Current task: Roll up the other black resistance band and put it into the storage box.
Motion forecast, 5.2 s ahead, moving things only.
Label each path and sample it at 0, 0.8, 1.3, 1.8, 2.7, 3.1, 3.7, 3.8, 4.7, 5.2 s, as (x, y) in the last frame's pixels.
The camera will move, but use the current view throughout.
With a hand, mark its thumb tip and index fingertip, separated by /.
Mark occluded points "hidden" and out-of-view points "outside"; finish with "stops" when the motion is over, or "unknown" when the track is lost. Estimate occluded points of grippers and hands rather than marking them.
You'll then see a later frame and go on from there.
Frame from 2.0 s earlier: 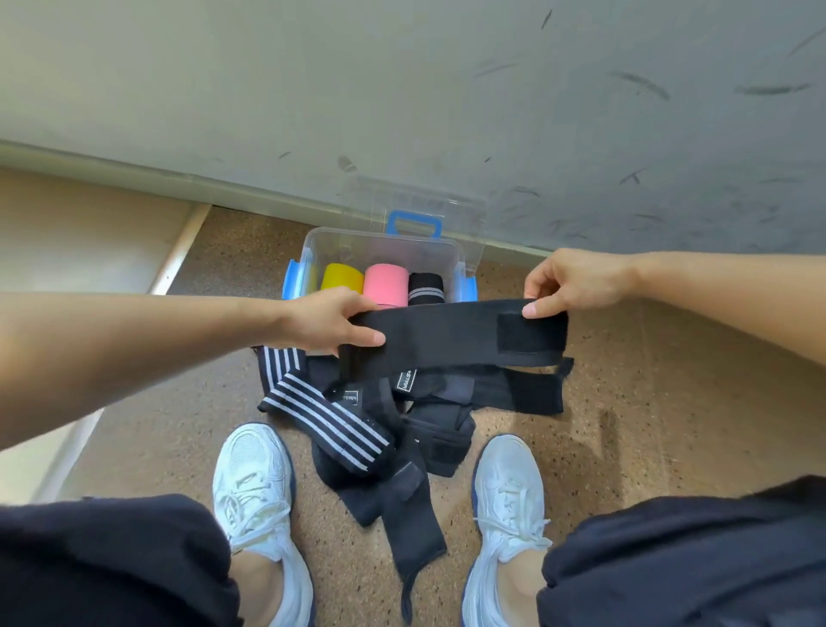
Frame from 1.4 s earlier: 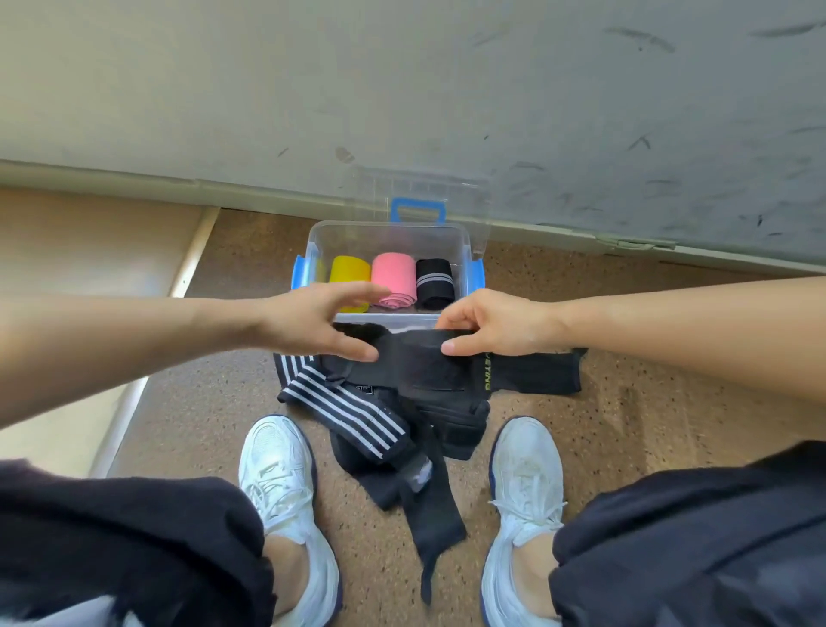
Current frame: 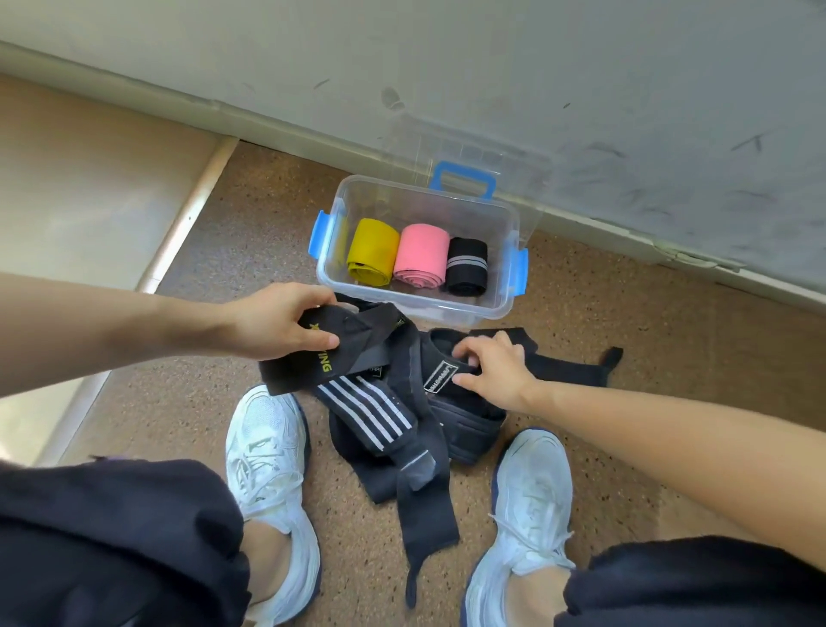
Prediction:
black wrap with yellow lettering: (330, 349) (379, 313) (388, 284) (416, 220) (430, 244) (493, 233) (427, 197) (426, 198) (481, 250) (341, 357)
black wrap with white label: (462, 372) (555, 349) (537, 358) (727, 335) outside outside (751, 295) (792, 326) (686, 399) (630, 391)
left hand: (337, 338)/(336, 329) (408, 295)/(406, 282) (420, 264)/(423, 252) (446, 184)/(451, 171) (457, 207)/(471, 198) (455, 234)/(445, 237) (476, 150)/(480, 154) (475, 157)/(476, 159) (600, 148)/(559, 187) (391, 326)/(371, 331)
right hand: (454, 376)/(455, 356) (634, 289)/(617, 281) (589, 304)/(585, 307) (703, 186)/(718, 179) (657, 155)/(624, 138) (672, 155)/(684, 155) (739, 41)/(710, 89) outside/(794, 34) (582, 192)/(608, 194) (589, 238)/(586, 251)

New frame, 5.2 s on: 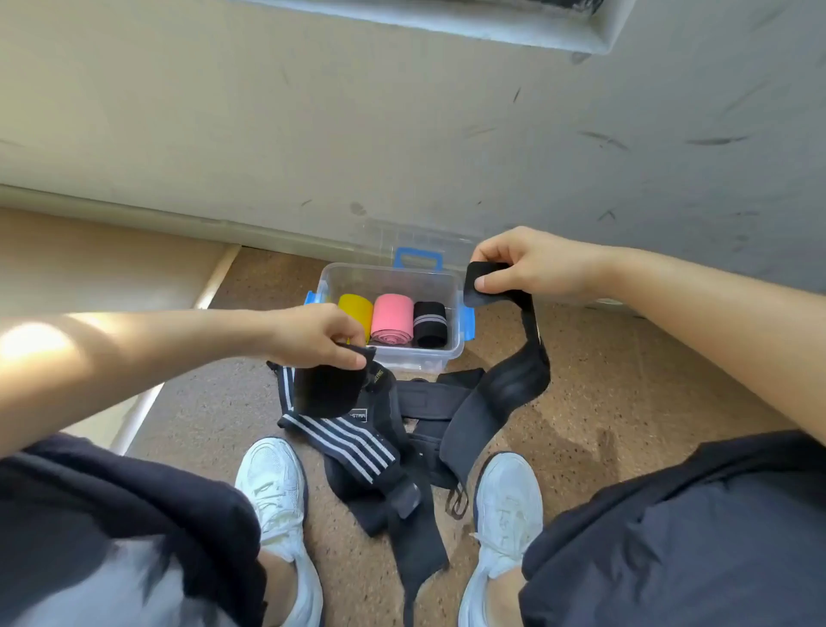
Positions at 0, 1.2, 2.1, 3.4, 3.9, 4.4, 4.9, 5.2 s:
black wrap with yellow lettering: (329, 384) (362, 387) (419, 413) (499, 322) (514, 308) (483, 324) (508, 314) (534, 311)
black wrap with yellow lettering: (417, 540) (417, 540) (417, 540) (367, 310) (384, 346) (372, 326) (370, 346) (359, 353)
black wrap with white label: (516, 375) (511, 400) (521, 415) stops
left hand: (363, 359)/(349, 364) (367, 372)/(370, 376) (342, 416)/(327, 410) (387, 292)/(395, 281) (451, 316)/(472, 274) (441, 290)/(439, 283) (443, 308)/(442, 312) (419, 314)/(422, 315)
right hand: (477, 285)/(478, 292) (474, 373)/(479, 378) (419, 412)/(415, 408) (496, 295)/(479, 289) (520, 279)/(507, 274) (466, 300)/(458, 301) (497, 289)/(483, 298) (534, 280)/(535, 297)

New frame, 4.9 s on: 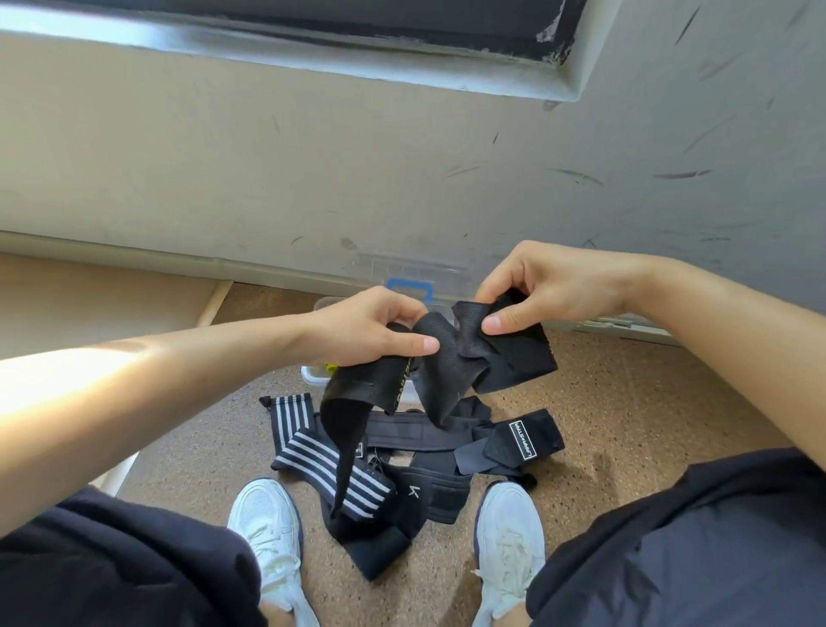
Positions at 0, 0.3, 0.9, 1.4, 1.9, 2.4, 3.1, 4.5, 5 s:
black wrap with yellow lettering: (497, 349) (523, 346) (512, 374) (519, 352) (504, 394) (485, 392) (471, 383) (501, 411) (501, 411)
black wrap with yellow lettering: (364, 385) (352, 392) (398, 380) (408, 366) (384, 370) (385, 374) (389, 348) (415, 340) (426, 315)
left hand: (434, 344)/(433, 348) (411, 351)/(414, 351) (416, 342)/(423, 311) (411, 342)/(404, 340) (409, 320)/(424, 329) (414, 358)/(423, 335) (416, 344)/(417, 332) (418, 287)/(422, 291) (404, 261)/(391, 247)
right hand: (486, 326)/(472, 334) (520, 315)/(523, 332) (459, 337)/(454, 346) (487, 324)/(479, 333) (436, 342)/(451, 355) (416, 347)/(443, 326) (425, 344)/(438, 335) (459, 333)/(441, 324) (442, 278)/(438, 262)

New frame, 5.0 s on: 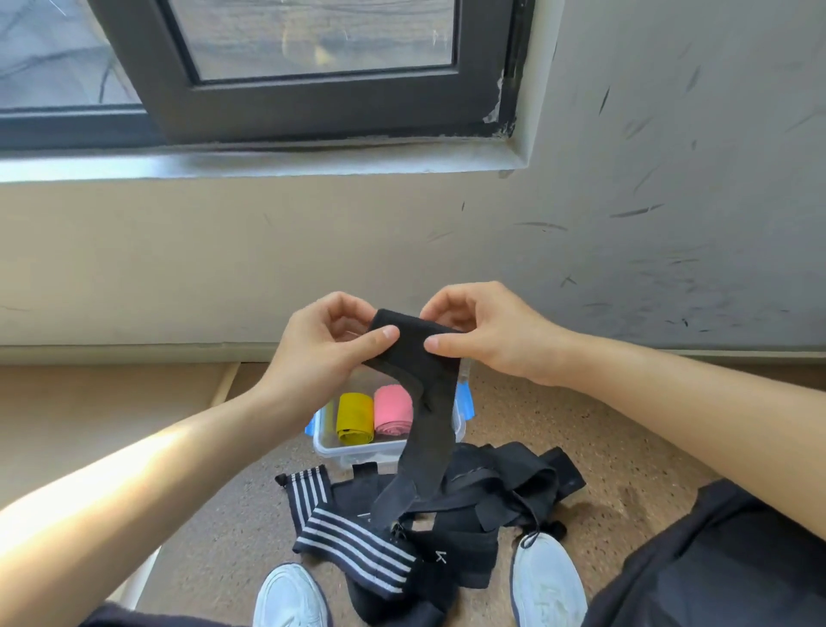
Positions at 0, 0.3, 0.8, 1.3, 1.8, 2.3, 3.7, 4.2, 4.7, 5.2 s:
black wrap with yellow lettering: (423, 375) (434, 352) (431, 329) (441, 321) (433, 331) (425, 334) (431, 326) (426, 329) (428, 329) (420, 330)
left hand: (394, 334)/(380, 323) (411, 344)/(417, 286) (416, 257)/(414, 275) (419, 275)/(426, 260) (411, 279)/(423, 269) (409, 287)/(414, 274) (411, 301)/(412, 272) (412, 290)/(414, 281) (411, 306)/(410, 273) (412, 298)/(415, 286)
right hand: (430, 344)/(424, 330) (439, 292)/(419, 299) (444, 275)/(437, 254) (448, 257)/(441, 272) (441, 268)/(427, 271) (441, 286)/(445, 275) (442, 282)/(426, 275) (436, 302)/(424, 268) (438, 286)/(421, 287) (433, 303)/(424, 275)

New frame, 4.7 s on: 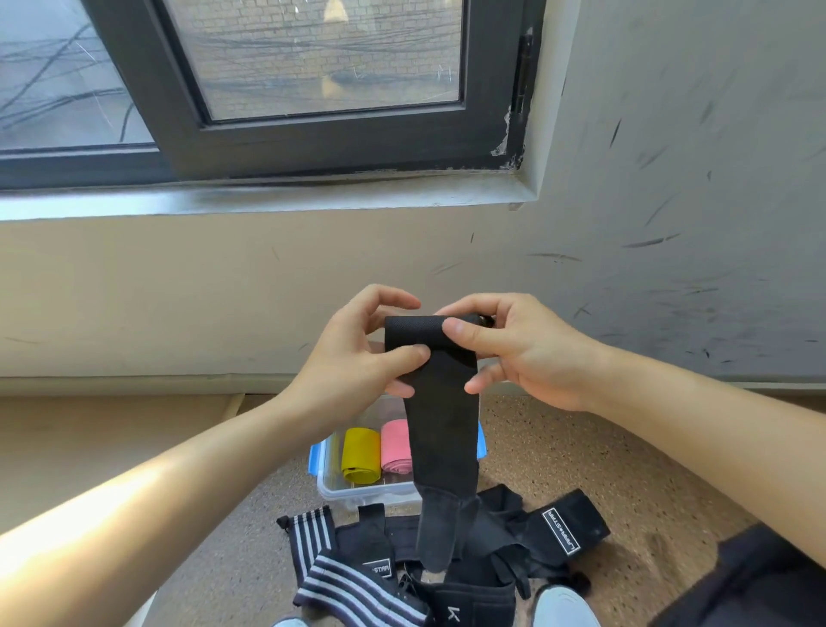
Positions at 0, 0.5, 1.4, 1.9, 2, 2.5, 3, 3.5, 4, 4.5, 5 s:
black wrap with yellow lettering: (488, 537) (488, 537) (455, 533) (458, 535) (449, 532) (411, 518) (407, 506) (393, 489) (424, 393) (401, 460) (413, 446)
black wrap with yellow lettering: (439, 375) (430, 377) (429, 371) (425, 366) (429, 366) (425, 366) (427, 363) (423, 359) (423, 348) (422, 344) (423, 338)
left hand: (420, 351)/(419, 315) (422, 342)/(424, 329) (414, 332)/(420, 331) (416, 341)/(413, 311) (416, 345)/(413, 310) (413, 336)/(418, 332) (423, 356)/(421, 316) (418, 336)/(425, 332) (418, 363)/(419, 310) (414, 338)/(418, 327) (428, 358)/(414, 303)
right hand: (449, 329)/(431, 329) (444, 347)/(434, 317) (449, 348)/(433, 322) (441, 319)/(421, 326) (442, 326)/(425, 323) (440, 354)/(426, 309) (441, 335)/(429, 324) (440, 353)/(432, 315) (435, 335)/(421, 326) (438, 366)/(424, 312) (441, 337)/(425, 321)

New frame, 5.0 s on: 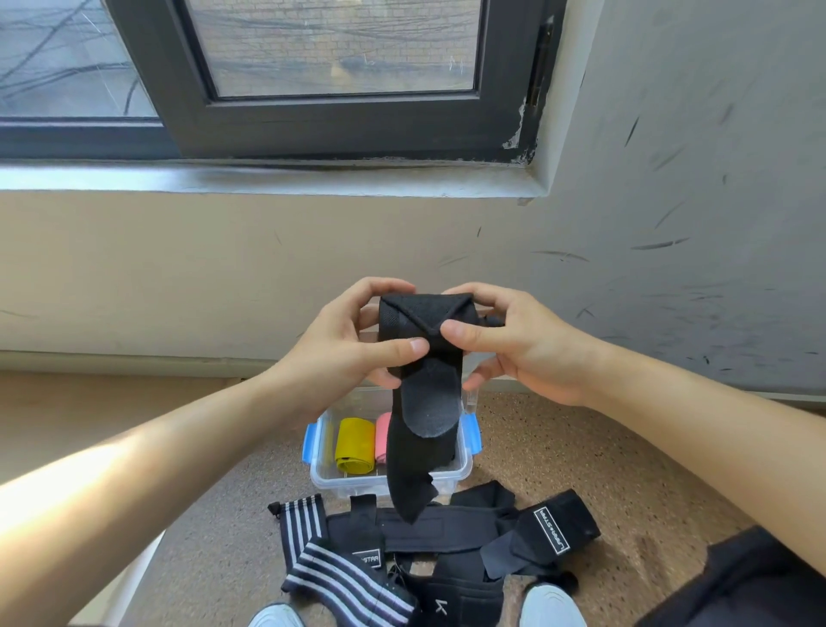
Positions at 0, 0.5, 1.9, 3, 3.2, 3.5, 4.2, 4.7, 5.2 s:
black wrap with yellow lettering: (413, 440) (413, 403) (429, 355) (427, 357) (422, 351) (418, 353) (426, 338) (421, 339) (407, 384)
left hand: (432, 350)/(419, 294) (420, 333)/(421, 315) (428, 361)/(418, 295) (427, 363)/(421, 302) (415, 332)/(433, 320) (415, 338)/(422, 317) (414, 322)/(429, 324) (409, 369)/(410, 308) (395, 386)/(401, 363)
right hand: (446, 329)/(429, 312) (441, 358)/(429, 302) (448, 315)/(426, 315) (447, 321)/(432, 307) (445, 335)/(431, 304) (439, 352)/(426, 305) (443, 334)/(431, 303) (442, 311)/(416, 330) (428, 405)/(417, 355)

